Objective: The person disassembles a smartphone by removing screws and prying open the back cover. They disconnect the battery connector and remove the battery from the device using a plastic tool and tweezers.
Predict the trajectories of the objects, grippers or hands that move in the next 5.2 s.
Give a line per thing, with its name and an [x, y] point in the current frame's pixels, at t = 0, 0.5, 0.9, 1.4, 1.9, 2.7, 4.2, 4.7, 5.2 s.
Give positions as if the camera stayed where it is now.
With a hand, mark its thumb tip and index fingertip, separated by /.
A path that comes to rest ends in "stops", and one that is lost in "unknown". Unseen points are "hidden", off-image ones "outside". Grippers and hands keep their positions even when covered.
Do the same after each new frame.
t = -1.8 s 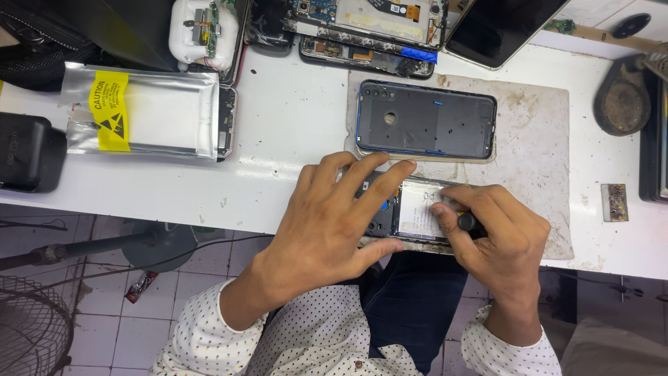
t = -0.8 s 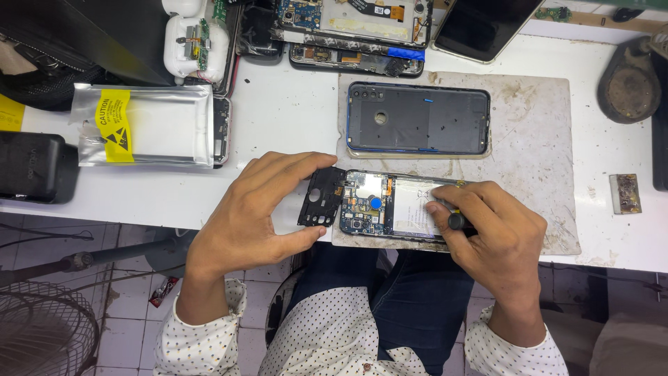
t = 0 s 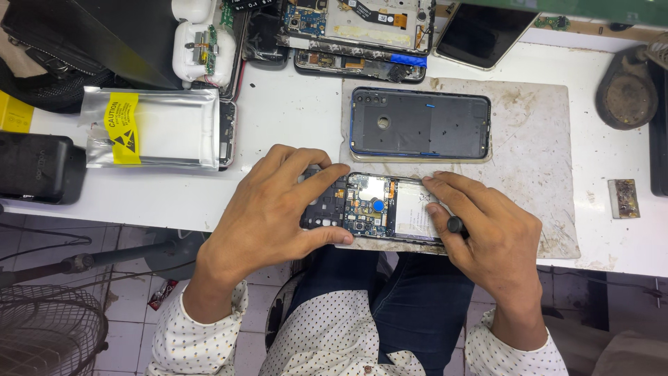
opened smartphone with exposed battery: [407, 210] [408, 209] [408, 208] [407, 208] [411, 206] [422, 208] [415, 208] [412, 209] [419, 212]
black plastic motherboard cover: [325, 204] [318, 201] [307, 178] [419, 128] stops
purple and black screwdriver: [456, 226] [459, 227] [461, 226] [460, 225] [462, 224] [464, 224] [563, 188] [551, 190] [551, 190]
left hand: [350, 248]/[342, 172] [343, 237]/[328, 178] [334, 187]/[328, 154] [373, 171]/[385, 159] [379, 191]/[375, 186] [375, 193]/[370, 197] [374, 188]/[377, 183] [369, 217]/[375, 181] [372, 224]/[382, 199]
right hand: [431, 203]/[428, 184] [433, 202]/[432, 187] [435, 202]/[433, 184] [433, 203]/[436, 182] [436, 200]/[446, 179] [439, 200]/[450, 180] [514, 174]/[566, 166] [587, 195]/[598, 200] [517, 201]/[528, 196]

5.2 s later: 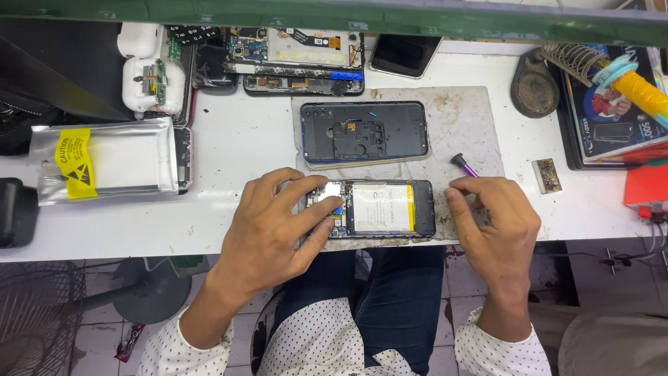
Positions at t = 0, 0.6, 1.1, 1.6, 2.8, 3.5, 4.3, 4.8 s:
left hand: [328, 226]/[334, 202] [326, 222]/[334, 203] [331, 221]/[331, 202] [319, 203]/[333, 192] [348, 211]/[343, 180] [356, 252]/[342, 183] [348, 246]/[337, 184] [350, 247]/[337, 185]
right hand: [452, 189]/[459, 183] [421, 191]/[427, 184] [423, 192]/[430, 183] [423, 191]/[430, 182] [477, 183]/[485, 175] [582, 153]/[587, 150] [402, 178]/[396, 173] [398, 179]/[393, 175]

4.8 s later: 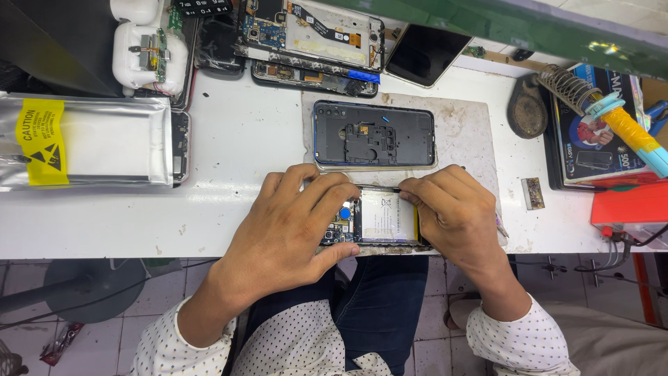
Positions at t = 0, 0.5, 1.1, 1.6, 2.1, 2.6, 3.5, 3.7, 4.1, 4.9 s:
opened smartphone with exposed battery: [374, 216] [375, 216] [376, 218] [381, 218] [382, 218] [392, 213] [393, 212] [389, 213] [388, 218] [389, 212]
small thin pry blade: [394, 189] [395, 184] [391, 184] [400, 184] [404, 187] [422, 212] [412, 206] [412, 208] [395, 212] [391, 205]
left hand: [357, 258]/[349, 191] [357, 260]/[348, 197] [382, 258]/[370, 183] [382, 259]/[390, 186] [382, 258]/[387, 197] [376, 237]/[388, 198] [383, 241]/[384, 208] [382, 238]/[382, 201] [382, 240]/[385, 207] [381, 239]/[379, 210]
right hand: [408, 189]/[405, 185] [403, 181]/[402, 173] [403, 182]/[399, 172] [406, 183]/[404, 177] [411, 191]/[406, 182] [420, 213]/[433, 207] [422, 211]/[422, 203] [429, 211]/[424, 206] [420, 221]/[409, 208] [403, 211]/[398, 196]

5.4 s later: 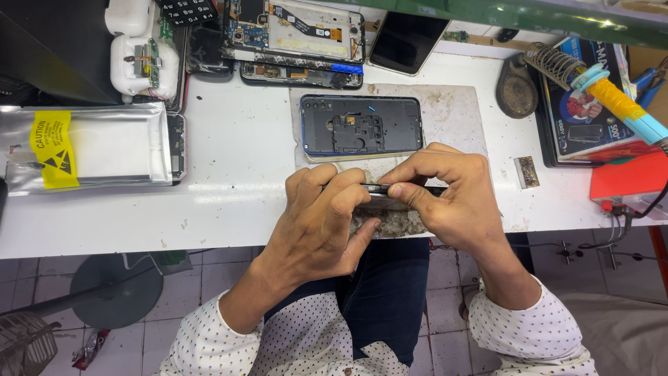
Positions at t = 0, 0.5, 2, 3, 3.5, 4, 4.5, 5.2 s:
opened smartphone with exposed battery: [378, 195] [368, 203] [373, 198] [377, 194] [384, 195] [379, 194] [382, 194] [354, 171]
purple and black screwdriver: [456, 162] [456, 162] [456, 162] [456, 162] [456, 162] [474, 168] [485, 172] [504, 158]
small thin pry blade: [381, 189] hidden [388, 191] [403, 192] [460, 155] [463, 174] stops
left hand: [375, 225]/[365, 194] [374, 224]/[364, 193] [375, 223]/[367, 182] [376, 225]/[380, 195] [374, 223]/[377, 188] [373, 223]/[374, 184] [373, 223]/[375, 183] [314, 261]/[276, 145]
right hand: [390, 191]/[385, 180] [391, 198]/[381, 186] [414, 195]/[401, 184] [416, 191]/[414, 188] [466, 156]/[471, 144] [416, 197]/[437, 179] [474, 168]/[482, 159] [445, 187]/[422, 173]

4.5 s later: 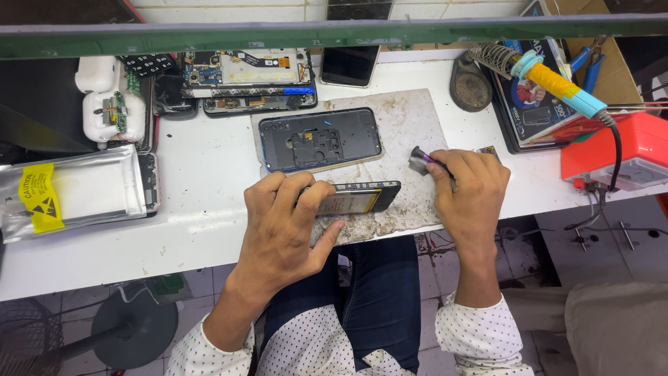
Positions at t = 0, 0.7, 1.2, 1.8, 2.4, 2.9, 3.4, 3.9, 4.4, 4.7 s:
opened smartphone with exposed battery: [342, 198] [312, 181] [271, 199] [273, 209] [276, 210] [287, 198] [299, 204] [303, 205] stops
purple and black screwdriver: [437, 164] [462, 146] stops
left hand: [341, 227]/[330, 189] [260, 261]/[229, 168] [257, 248]/[292, 166] [259, 242]/[302, 173] [269, 245]/[308, 177] [244, 237]/[316, 162] [261, 256]/[321, 156] [273, 252]/[322, 165] [261, 247]/[330, 164] [254, 217]/[332, 170]
right hand: [427, 162]/[433, 153] [395, 183]/[376, 174] [315, 214]/[329, 201] [336, 193]/[341, 188] [349, 188]/[349, 195] [315, 207]/[321, 192] [332, 178]/[332, 169] [331, 181]/[335, 183] [337, 186]/[340, 186] [348, 194]/[330, 191]

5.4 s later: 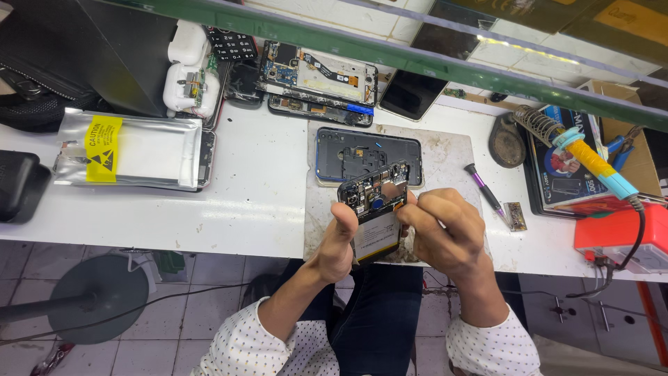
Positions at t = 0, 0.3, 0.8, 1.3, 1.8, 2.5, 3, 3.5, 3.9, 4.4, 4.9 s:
opened smartphone with exposed battery: [374, 213] [375, 212] [371, 217] [401, 261] [382, 206] [316, 211] [335, 198] [353, 184] [353, 186] [354, 192] [356, 198]
metal tweezers: hidden hidden hidden hidden hidden hidden hidden [625, 225] [416, 222] [407, 219] [402, 217]
left hand: [338, 214]/[393, 203] [340, 224]/[393, 201] [340, 245]/[398, 200] [363, 303]/[417, 227] [363, 226]/[411, 200] [304, 194]/[329, 197] [331, 189]/[359, 177] [296, 180]/[377, 170] [291, 186]/[375, 174] [302, 207]/[372, 175] [315, 226]/[376, 188]
right hand: [399, 202]/[402, 205] [393, 201]/[405, 198] [406, 209]/[411, 217] [413, 265]/[448, 256] [540, 222]/[555, 216] [625, 189]/[639, 177] [644, 172]/[664, 137] [605, 248]/[608, 230] [427, 229]/[434, 225] [414, 231]/[419, 218] [421, 235]/[414, 217]

